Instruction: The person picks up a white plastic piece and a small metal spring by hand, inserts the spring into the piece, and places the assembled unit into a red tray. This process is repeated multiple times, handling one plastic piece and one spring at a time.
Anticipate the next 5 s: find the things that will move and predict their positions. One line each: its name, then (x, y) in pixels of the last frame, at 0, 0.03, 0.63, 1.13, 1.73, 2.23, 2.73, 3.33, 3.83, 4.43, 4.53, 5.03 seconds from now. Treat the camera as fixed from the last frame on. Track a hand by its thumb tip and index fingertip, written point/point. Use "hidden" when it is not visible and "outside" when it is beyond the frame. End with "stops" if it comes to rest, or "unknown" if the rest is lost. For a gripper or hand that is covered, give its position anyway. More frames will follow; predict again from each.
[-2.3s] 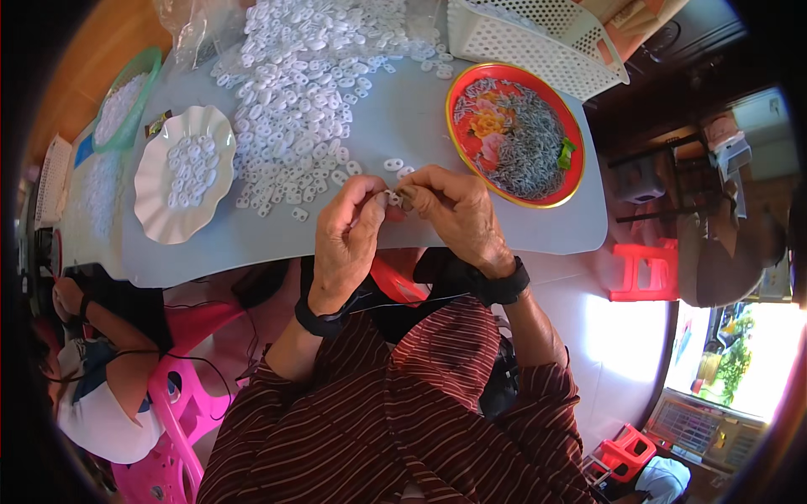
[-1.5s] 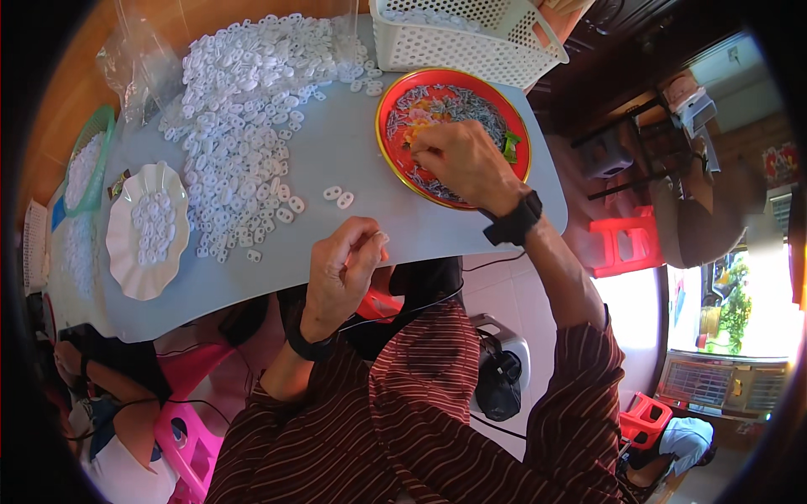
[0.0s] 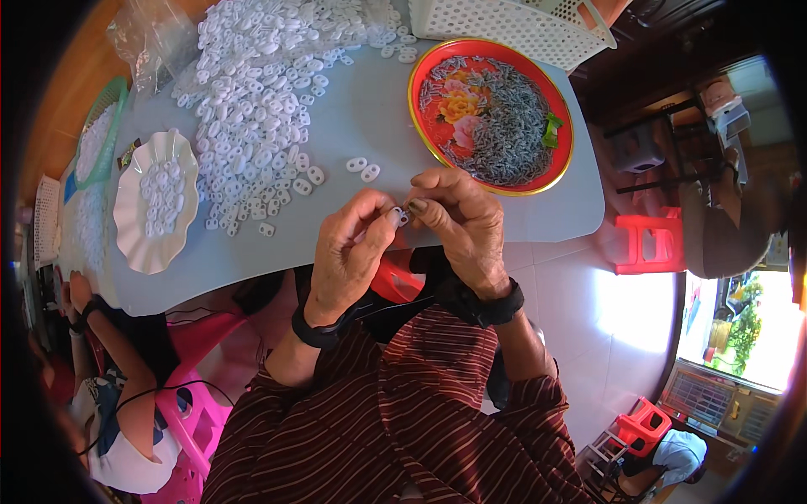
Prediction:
small white plastic insert: (400, 217) (401, 217) (400, 214) (404, 220) (405, 213) (404, 210) stops
white oval plastic shell: (371, 173) (371, 173) (371, 173) (371, 173) (371, 173) (371, 173) (376, 171) hidden hidden (389, 201) (389, 201) (379, 206)
left hand: (393, 212)/(389, 219) (394, 212)/(390, 219) (399, 212)/(395, 217) (398, 223)/(401, 222) (403, 221)/(402, 216) (401, 220)/(401, 214) (370, 189)/(375, 166) (372, 192)/(368, 174) (380, 204)/(372, 203) (371, 192)/(367, 192) (373, 199)/(372, 190) (378, 209)/(374, 203)
right hand: (415, 206)/(416, 185) (415, 207)/(416, 185) (412, 211)/(417, 193) (410, 213)/(419, 209) stops

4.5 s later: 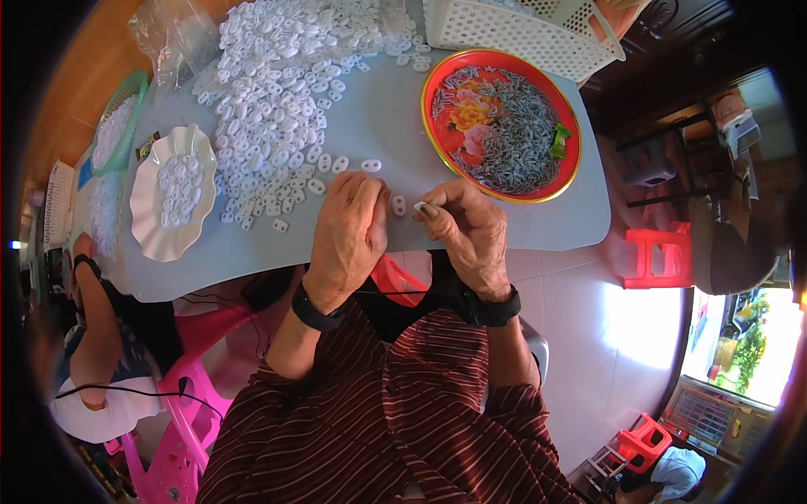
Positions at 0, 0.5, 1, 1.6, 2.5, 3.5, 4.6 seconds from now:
white oval plastic shell: (398, 204) (391, 208) (394, 203) (416, 204) (408, 194) (417, 205) (422, 206)
left hand: (385, 201)/(385, 193) (390, 212)/(386, 206) (389, 193)/(388, 202) (413, 199)/(405, 187) (397, 189)/(404, 200) (407, 199)/(401, 206) (410, 199)/(407, 207)

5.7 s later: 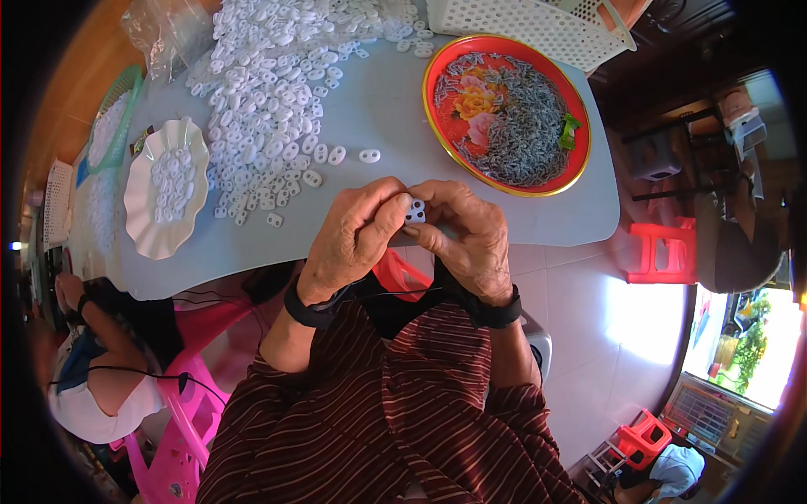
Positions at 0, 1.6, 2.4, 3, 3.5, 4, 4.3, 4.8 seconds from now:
small white plastic insert: (415, 217) (442, 171) hidden hidden hidden hidden hidden hidden
white oval plastic shell: (416, 209) (440, 166) hidden hidden hidden hidden hidden hidden
small white plastic insert: hidden hidden hidden hidden (354, 190) (371, 189) (383, 200) (394, 210)
left hand: (407, 195)/(400, 206) (400, 220)/(402, 213) (381, 228)/(380, 226) (387, 226)/(384, 220) (334, 188)/(366, 208) (363, 198)/(370, 197) (382, 210)/(382, 214) (388, 217)/(392, 218)
right hand: (408, 232)/(417, 193) (459, 164)/(451, 152) (353, 145)/(336, 136) (332, 157)/(328, 152) (374, 192)/(359, 181) (386, 200)/(382, 189) (396, 201)/(397, 195) (463, 115)/(454, 102)

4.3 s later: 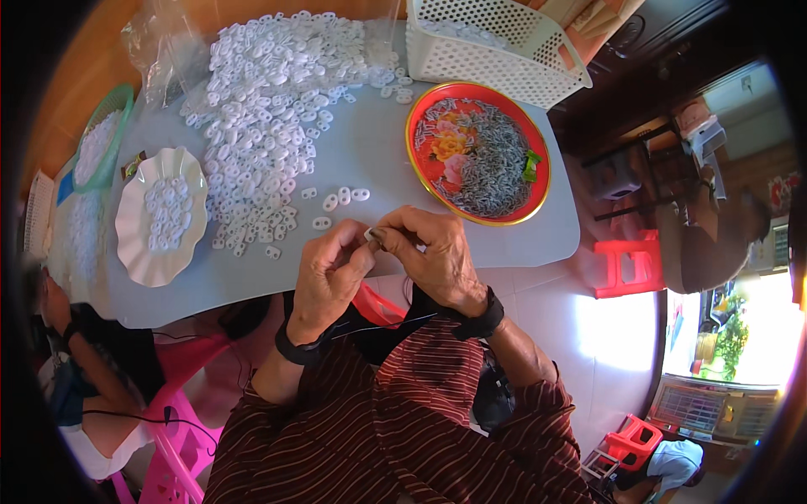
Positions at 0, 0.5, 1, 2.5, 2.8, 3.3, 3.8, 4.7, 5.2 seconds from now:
small white plastic insert: (372, 234) (381, 243) (384, 245) (380, 240) (384, 236) (384, 236) (386, 244) (386, 237) (396, 229)
left hand: (372, 243)/(371, 246) (377, 249)/(380, 250) (380, 252)/(378, 253) (374, 243)/(376, 252) (378, 240)/(376, 250) (379, 239)/(374, 250) (383, 251)/(371, 257) (383, 242)/(377, 247) (326, 234)/(327, 217)
right hand: (385, 235)/(384, 230) (438, 156)/(430, 145) (442, 147)/(440, 142) (396, 233)/(392, 225) (398, 229)/(393, 209) (397, 231)/(398, 208) (394, 240)/(394, 231) (393, 240)/(397, 235) (402, 234)/(403, 226)

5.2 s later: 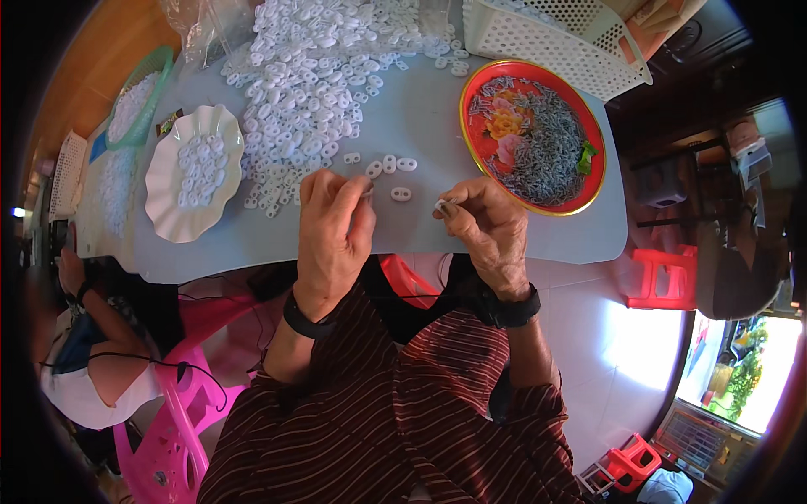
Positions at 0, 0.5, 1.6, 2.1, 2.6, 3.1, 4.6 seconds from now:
white oval plastic shell: (366, 189) (369, 187) hidden (417, 186) (425, 198) (433, 204) (436, 217)
white oval plastic shell: (406, 164) (406, 164) (409, 153) (410, 130) stops
left hand: (366, 203)/(369, 185) (362, 199)/(367, 172) (405, 189)/(409, 166) (413, 187)/(411, 188) (417, 193)/(410, 204) (427, 203)/(420, 205) (429, 209)/(430, 209)
right hand: (447, 211)/(448, 203) (438, 217)/(438, 208) (433, 218)/(436, 209) (436, 218)/(438, 206) (434, 221)/(440, 199) (434, 218)/(437, 194) (425, 230)/(442, 210)

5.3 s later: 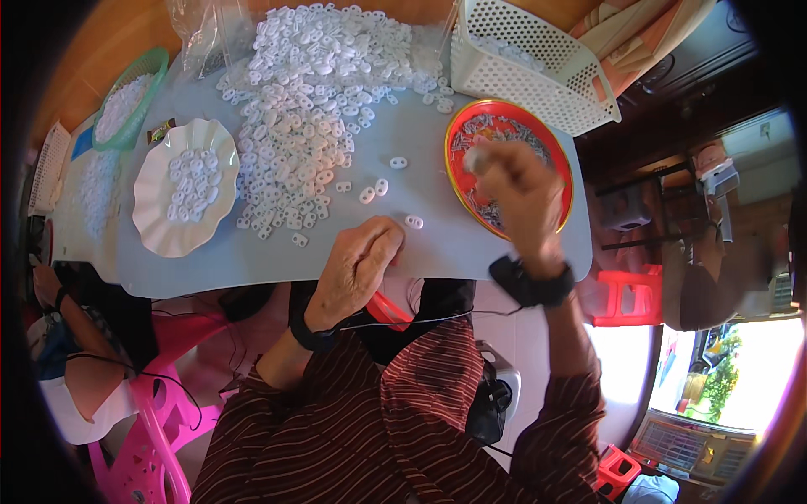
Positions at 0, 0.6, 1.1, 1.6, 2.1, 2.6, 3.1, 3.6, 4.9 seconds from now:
small white plastic insert: (474, 161) (529, 154) (529, 154) (529, 154) hidden hidden hidden hidden hidden
white oval plastic shell: (474, 159) (529, 153) (529, 153) (529, 153) hidden hidden hidden hidden hidden
small white plastic insert: (343, 186) (343, 186) hidden hidden hidden hidden (420, 229) (420, 233) (433, 231)
left hand: (397, 236)/(396, 243) (396, 250)/(393, 249) (390, 248)/(395, 243) (387, 247)/(383, 251) (386, 247)/(381, 251) (387, 246)/(385, 249) (397, 245)/(396, 240) (408, 242)/(408, 232) (425, 239)/(419, 232)
right hand: (486, 167)/(482, 154) (374, 177)/(369, 169) (357, 190)/(357, 184) (539, 154)/(537, 141) (530, 156)/(528, 149) (549, 88)/(549, 87) (430, 225)/(424, 218) (423, 234)/(419, 226) (442, 234)/(438, 235)

